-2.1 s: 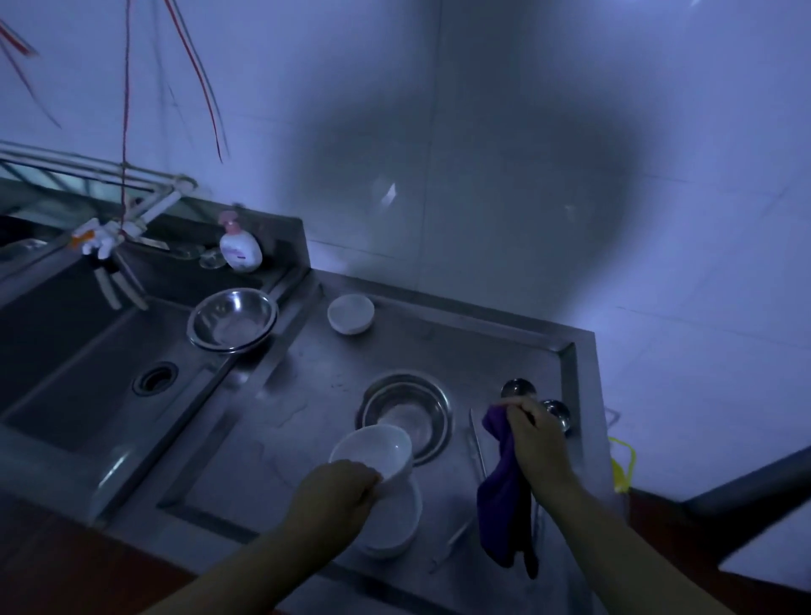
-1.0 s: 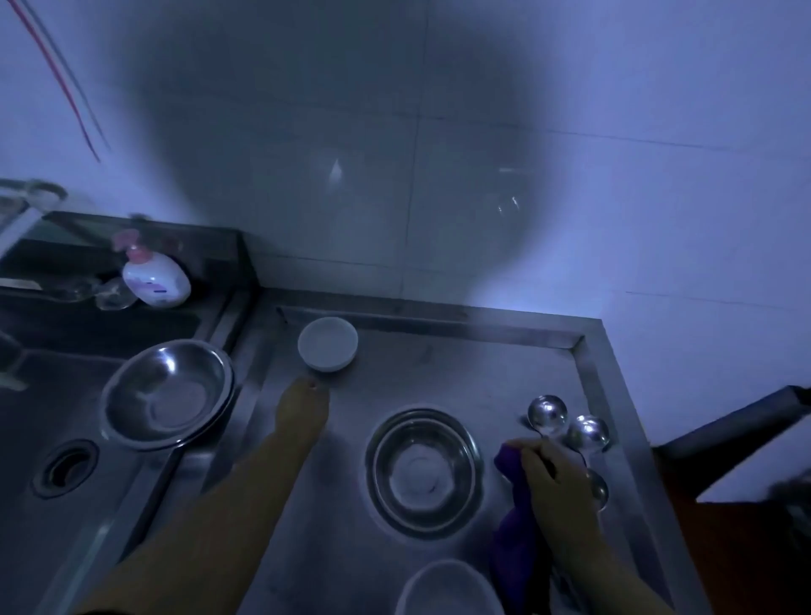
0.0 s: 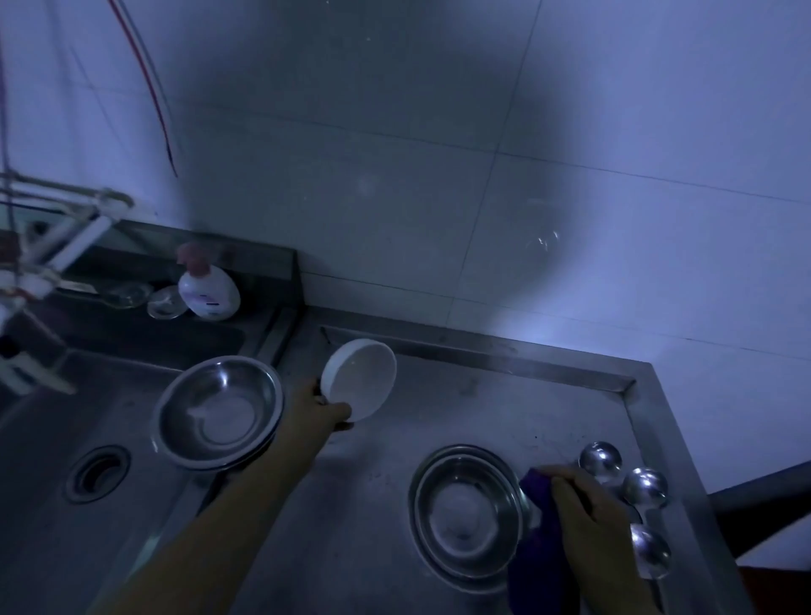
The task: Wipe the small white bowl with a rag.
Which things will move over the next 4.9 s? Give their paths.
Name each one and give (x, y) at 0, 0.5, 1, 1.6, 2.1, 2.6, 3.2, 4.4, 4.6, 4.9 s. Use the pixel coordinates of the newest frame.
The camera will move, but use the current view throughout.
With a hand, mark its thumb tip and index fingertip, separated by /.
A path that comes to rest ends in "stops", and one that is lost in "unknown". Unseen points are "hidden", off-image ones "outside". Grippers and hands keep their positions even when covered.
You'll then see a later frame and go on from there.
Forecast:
purple rag: (539, 552) (545, 563) (719, 521) (800, 512) outside outside outside outside outside (805, 583)
small white bowl: (359, 379) (365, 408) (599, 422) (737, 443) (797, 448) outside outside outside outside outside
left hand: (348, 411)/(338, 383) (368, 453)/(329, 411) (612, 439)/(558, 445) (737, 440)/(701, 449) (810, 474)/(782, 441) outside outside outside outside outside
right hand: (566, 486)/(549, 481) (537, 449)/(532, 444) (621, 580)/(590, 538) (723, 573)/(711, 547) outside (809, 601)/(783, 590) outside outside outside outside/(777, 576)

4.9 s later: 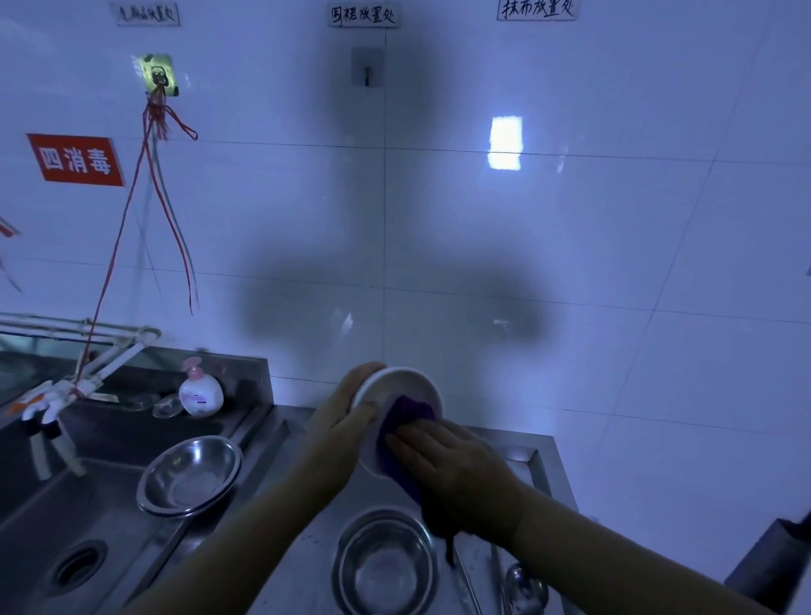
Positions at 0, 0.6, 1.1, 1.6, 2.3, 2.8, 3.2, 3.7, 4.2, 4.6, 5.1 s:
purple rag: (405, 444) (437, 504) (464, 467) (449, 383) (457, 402) (456, 374) (440, 400) (457, 396) (482, 439) (474, 463) (456, 488)
small white bowl: (397, 418) (407, 432) (402, 448) (416, 400) (418, 394) (411, 398) (409, 393) (408, 384) (423, 406) (416, 433) (397, 412)
left hand: (380, 404)/(393, 371) (387, 413)/(403, 391) (388, 460)/(386, 461) (410, 424)/(435, 406) (387, 401)/(408, 380) (374, 397)/(399, 380) (390, 400)/(409, 381) (378, 389)/(398, 372) (377, 404)/(401, 389) (385, 407)/(407, 411) (375, 392)/(378, 381)
right hand: (404, 475)/(388, 438) (412, 504)/(397, 481) (446, 441)/(435, 408) (417, 427)/(406, 382) (454, 381)/(462, 352) (456, 395)/(447, 382) (442, 374)/(426, 358) (446, 412)/(447, 378) (468, 351)/(441, 350) (424, 378)/(410, 380) (398, 436)/(410, 413)

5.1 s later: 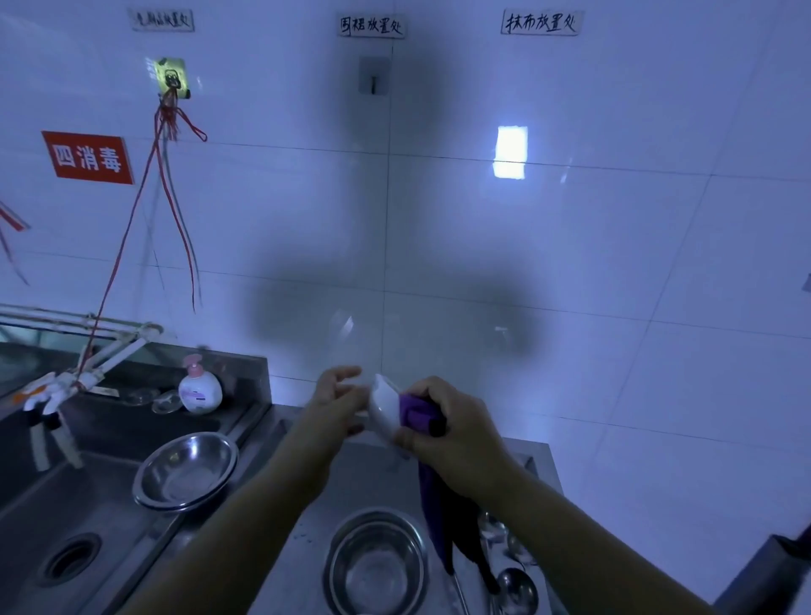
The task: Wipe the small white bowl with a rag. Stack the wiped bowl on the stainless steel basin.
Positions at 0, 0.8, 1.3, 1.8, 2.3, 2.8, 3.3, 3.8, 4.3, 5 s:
purple rag: (441, 482) (423, 481) (463, 581) outside outside stops
small white bowl: (389, 410) (410, 422) (349, 524) (338, 593) outside outside outside (275, 562) (167, 453) (180, 451)
small white bowl: hidden outside outside outside hidden hidden hidden hidden hidden (162, 482)
left hand: (369, 390)/(372, 380) (393, 415)/(389, 405) (320, 516)/(327, 494) (310, 573)/(318, 559) (338, 614)/(347, 609) outside outside (248, 570)/(250, 544) (133, 463)/(143, 445) (149, 443)/(167, 436)
right hand: (389, 434)/(402, 412) (401, 481)/(401, 456) (437, 537)/(428, 514) outside outside outside outside (296, 561)/(300, 522) (173, 454)/(179, 430) (181, 446)/(196, 432)

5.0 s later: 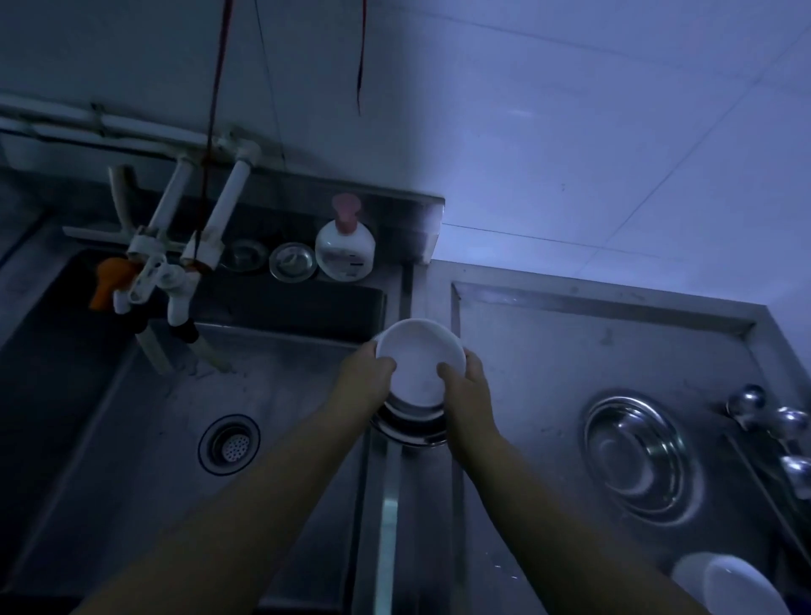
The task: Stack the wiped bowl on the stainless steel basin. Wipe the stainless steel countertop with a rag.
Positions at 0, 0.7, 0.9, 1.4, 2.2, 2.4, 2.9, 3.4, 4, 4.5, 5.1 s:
small white bowl: (419, 363) (424, 368) (426, 371) (426, 388) stops
short stack of white bowls: (731, 588) (731, 588) (731, 588) (731, 588) (725, 601) (703, 548) (530, 383) (436, 348) (438, 355) stops
left hand: (387, 362)/(394, 344) (399, 357)/(394, 338) (405, 359)/(392, 322) (637, 512)/(644, 470) (711, 599)/(694, 573) (686, 546)/(677, 534) (501, 373)/(497, 352) (398, 334)/(397, 338) (405, 338)/(391, 342) (465, 372)/(465, 345) (732, 541)/(729, 512)
right hand: (440, 366)/(449, 341) (452, 367)/(460, 343) (469, 379)/(478, 349) (710, 536)/(697, 509) outside/(769, 595) (760, 564)/(741, 540) (577, 398)/(572, 359) (475, 344)/(469, 338) (480, 344)/(478, 333) (513, 374)/(513, 355) outside/(781, 595)

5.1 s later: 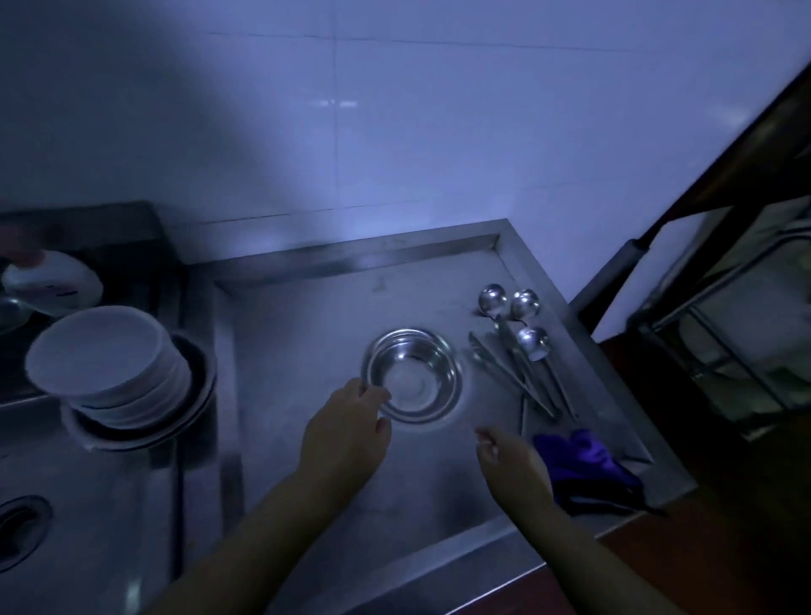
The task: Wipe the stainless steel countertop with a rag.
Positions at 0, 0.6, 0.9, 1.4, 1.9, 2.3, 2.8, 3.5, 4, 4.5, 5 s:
purple rag: (585, 469) (566, 476) (530, 463) (420, 496) (300, 553) (295, 539) (263, 436) (286, 506) (265, 414) (256, 325) (287, 305)
left hand: (387, 411)/(390, 389) (524, 436)/(523, 416) (539, 454)/(544, 401) (385, 499)/(383, 483) (226, 563)/(209, 523) (163, 611)/(150, 573) (152, 587)/(154, 553) (197, 550)/(198, 516) (306, 485)/(276, 444) (320, 427)/(270, 423) (321, 424)/(264, 407)
right hand: (480, 453)/(476, 436) (595, 455)/(584, 440) (582, 465)/(576, 453) (464, 501)/(458, 469) (348, 540)/(323, 497) outside/(215, 572) (204, 475)/(193, 432) (239, 564)/(203, 527) (238, 443)/(206, 415) (239, 345)/(215, 322) (269, 324)/(254, 301)

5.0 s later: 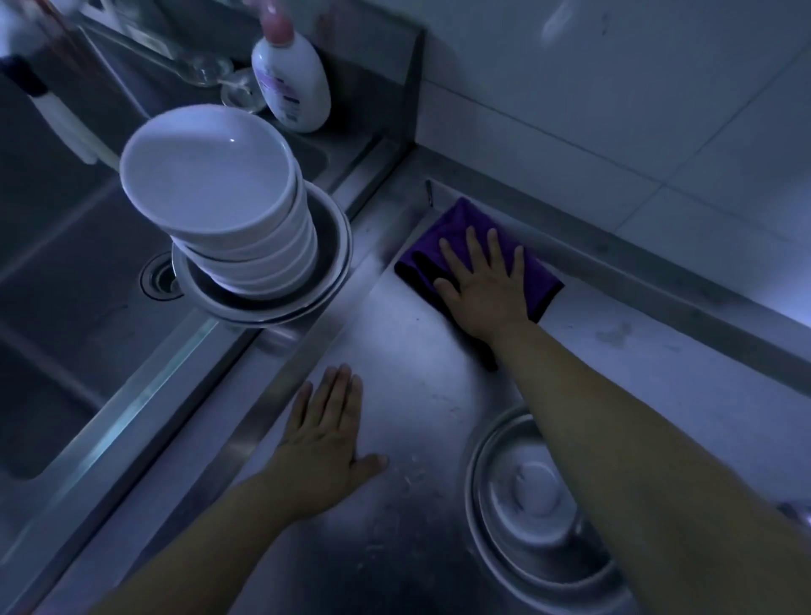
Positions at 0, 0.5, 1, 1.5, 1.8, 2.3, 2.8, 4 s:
purple rag: (479, 269) (382, 438) outside (412, 540) (440, 392) (555, 308) (766, 405) (485, 399)
left hand: (385, 454)/(350, 371) (286, 472)/(280, 416) (262, 584)/(268, 528) (345, 528)/(317, 464) (429, 472)/(387, 413) (536, 423)/(507, 363) (642, 473)/(625, 406) (462, 531)/(408, 466)
right hand: (438, 278)/(446, 238) (334, 463)/(343, 402) outside (364, 580)/(361, 504) (403, 418)/(402, 365) (520, 315)/(526, 274) (724, 406)/(736, 361) (437, 434)/(429, 378)

